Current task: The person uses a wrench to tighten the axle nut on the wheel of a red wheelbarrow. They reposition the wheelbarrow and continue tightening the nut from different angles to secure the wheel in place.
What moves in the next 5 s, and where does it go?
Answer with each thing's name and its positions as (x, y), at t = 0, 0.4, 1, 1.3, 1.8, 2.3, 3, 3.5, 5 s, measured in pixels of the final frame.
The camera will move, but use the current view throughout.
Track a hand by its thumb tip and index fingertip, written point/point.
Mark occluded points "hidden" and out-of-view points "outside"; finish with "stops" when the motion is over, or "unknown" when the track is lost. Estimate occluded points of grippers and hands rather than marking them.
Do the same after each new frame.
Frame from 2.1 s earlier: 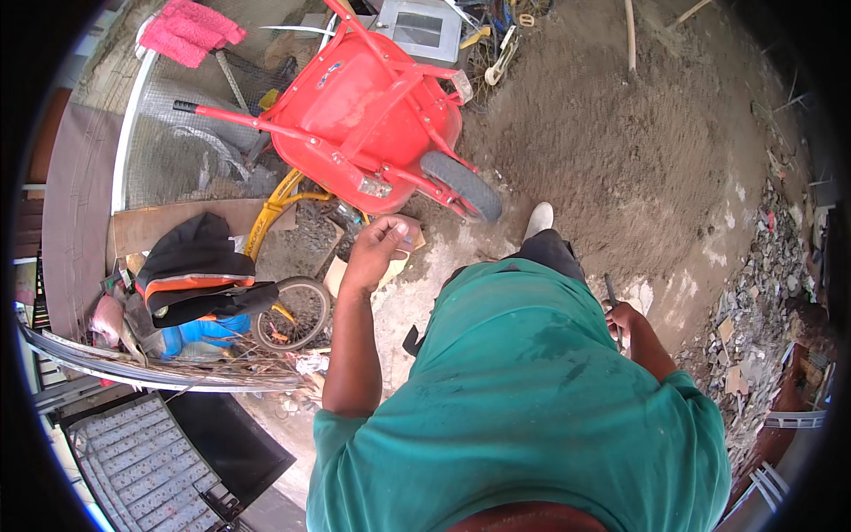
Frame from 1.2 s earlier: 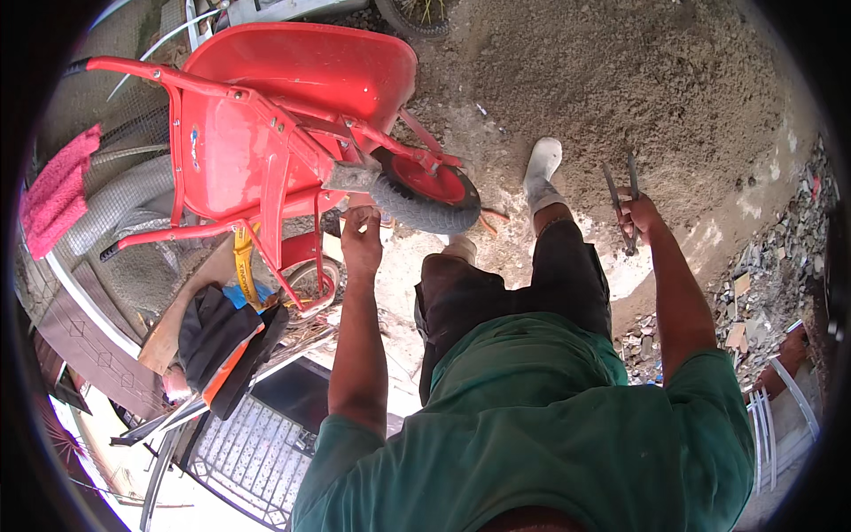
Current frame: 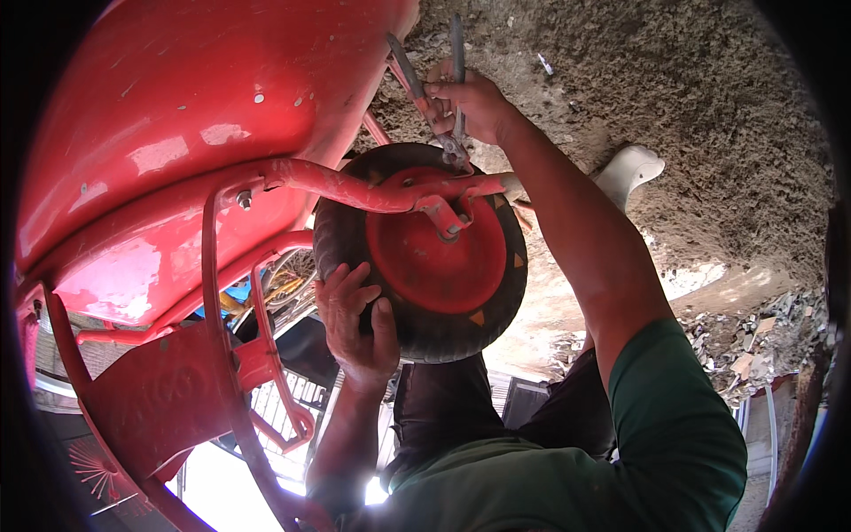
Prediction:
gray-handled metal pliers: (443, 106) (442, 113) (440, 113) (450, 115) (432, 102) (426, 111) (439, 93) (432, 88) (415, 81)
left hand: (381, 300)/(373, 291) (386, 308)/(382, 299) (385, 296)/(379, 285) (401, 166)/(386, 143) (421, 107)/(415, 112) (397, 120)/(393, 128) (433, 83)/(431, 114) (455, 77)/(419, 86) (439, 73)/(414, 79)
right hand: (428, 89)/(429, 85) (430, 101)/(433, 102) (428, 109)/(428, 101) (441, 109)/(438, 99) (429, 109)/(424, 96) (428, 111)/(431, 91) (430, 113)/(435, 87) (422, 110)/(424, 99) (532, 211)/(536, 200)

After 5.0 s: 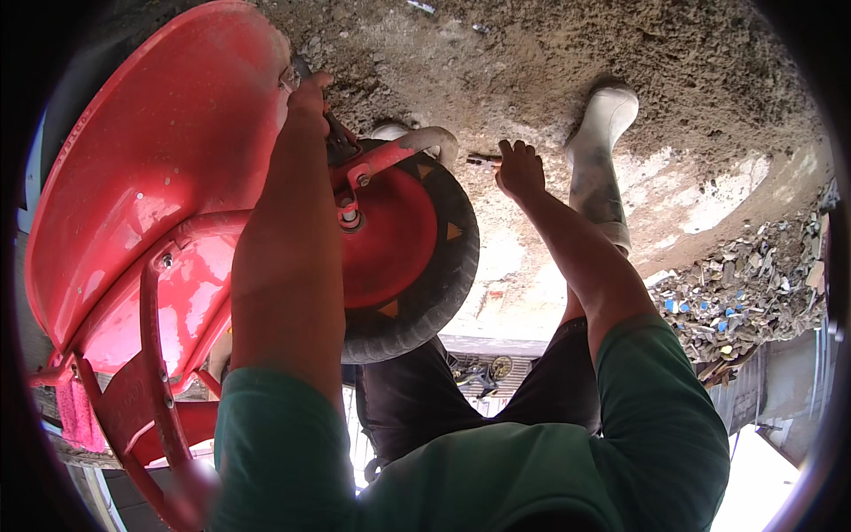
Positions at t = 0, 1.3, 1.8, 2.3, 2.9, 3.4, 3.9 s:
gray-handled metal pliers: (316, 93) (319, 101) (321, 102) (328, 103) (332, 105) stops
orange-handled pliers: (492, 161) (575, 377) (538, 212) (416, 176) (401, 178) (419, 191) (431, 198)
right hand: (507, 164)/(507, 150) (594, 391)/(571, 373) (563, 232)/(536, 193) (465, 188)/(437, 159) (443, 190)/(404, 165) (435, 207)/(407, 162) (439, 214)/(421, 190)

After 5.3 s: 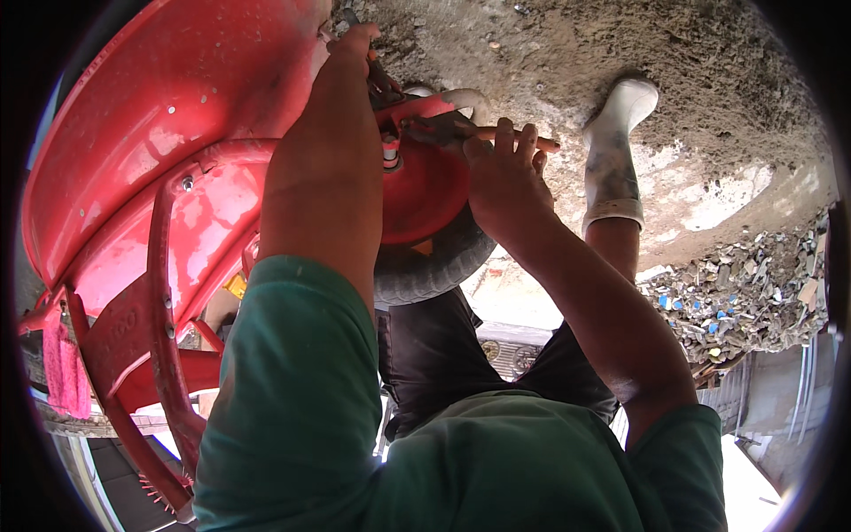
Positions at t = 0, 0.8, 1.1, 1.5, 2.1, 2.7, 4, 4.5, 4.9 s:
orange-handled pliers: (468, 133) (434, 154) (430, 155) (455, 168) (482, 131) (457, 109) (466, 130) (453, 111) (457, 104)
left hand: (378, 33)/(340, 44) (376, 30)/(353, 43) (376, 31)/(341, 45) (375, 32)/(364, 44) (376, 31)/(364, 43) (377, 35)/(335, 46) (380, 35)/(333, 49) (381, 34)/(339, 47) (381, 33)/(346, 45)
right hand: (485, 175)/(480, 138) (445, 207)/(449, 164) (449, 205)/(446, 163) (462, 199)/(447, 160) (515, 156)/(498, 145) (495, 99)/(465, 100) (506, 123)/(488, 125) (481, 104)/(465, 111) (486, 105)/(474, 100)

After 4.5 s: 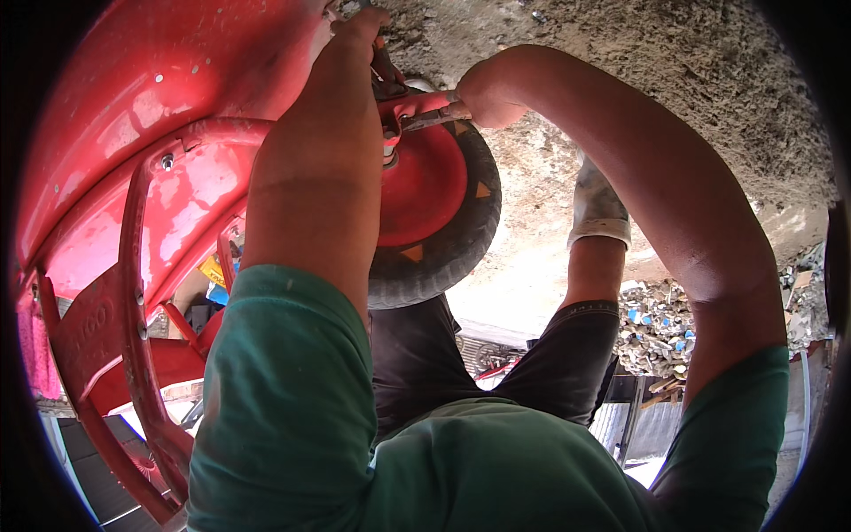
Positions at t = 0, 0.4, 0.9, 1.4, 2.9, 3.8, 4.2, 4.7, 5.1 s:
orange-handled pliers: (455, 112) (459, 105) (462, 134) (450, 159) (433, 154) (428, 166) (425, 166) (433, 163) (447, 162)
left hand: (389, 21)/(341, 29) (389, 20)/(349, 28) (382, 16)/(360, 27) (388, 20)/(341, 28) (382, 19)/(344, 28) (380, 19)/(352, 29) (381, 19)/(348, 25) (385, 20)/(344, 27) (386, 19)/(353, 27)
right hand: (485, 109)/(466, 113) (490, 111)/(477, 103) (473, 157)/(466, 141) (483, 224)/(457, 156) (451, 227)/(457, 175) (443, 221)/(444, 170) (440, 221)/(432, 153) (452, 222)/(443, 145) (480, 219)/(452, 154)

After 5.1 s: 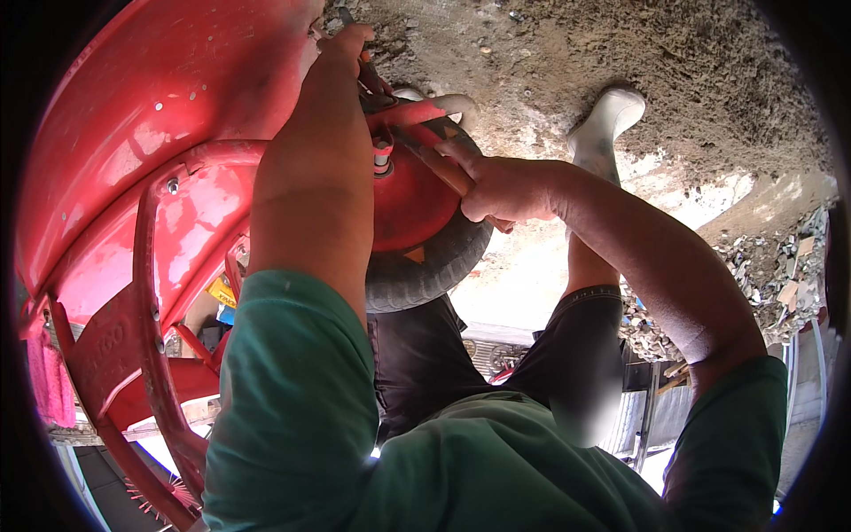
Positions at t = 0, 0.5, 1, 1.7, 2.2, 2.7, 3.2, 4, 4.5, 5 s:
orange-handled pliers: (441, 165) (444, 171) (419, 174) (473, 180) (438, 158) (444, 169) (444, 173) (437, 172) (439, 172) (449, 161)
left hand: (370, 33)/(339, 43) (370, 38)/(325, 46) (369, 38)/(334, 48) (371, 34)/(328, 44) stops
right hand: (478, 216)/(446, 157) (484, 189)/(442, 155) (442, 223)/(421, 167) (504, 204)/(480, 163) (479, 193)/(450, 131) (486, 208)/(450, 173) (458, 191)/(435, 168) (424, 175)/(415, 158) (428, 170)/(424, 150) (436, 176)/(434, 169)

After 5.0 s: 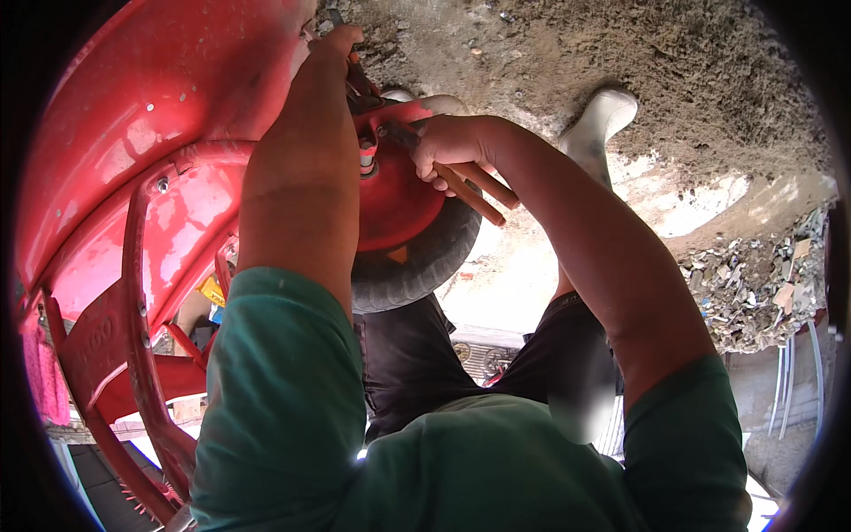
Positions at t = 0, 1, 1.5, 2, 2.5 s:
gray-handled metal pliers: (354, 61) (353, 54) (348, 30) stops
orange-handled pliers: (436, 161) (600, 181) (616, 211) (603, 241) (603, 268)
left hand: (362, 35)/(318, 45) (360, 16)/(319, 37) (561, 75)/(495, 19) (578, 259)/(577, 253) (542, 369)/(533, 343)
right hand: (424, 176)/(421, 169) (589, 178)/(588, 157) (611, 209)/(615, 194) (601, 255)/(606, 236) (589, 300)/(602, 271)

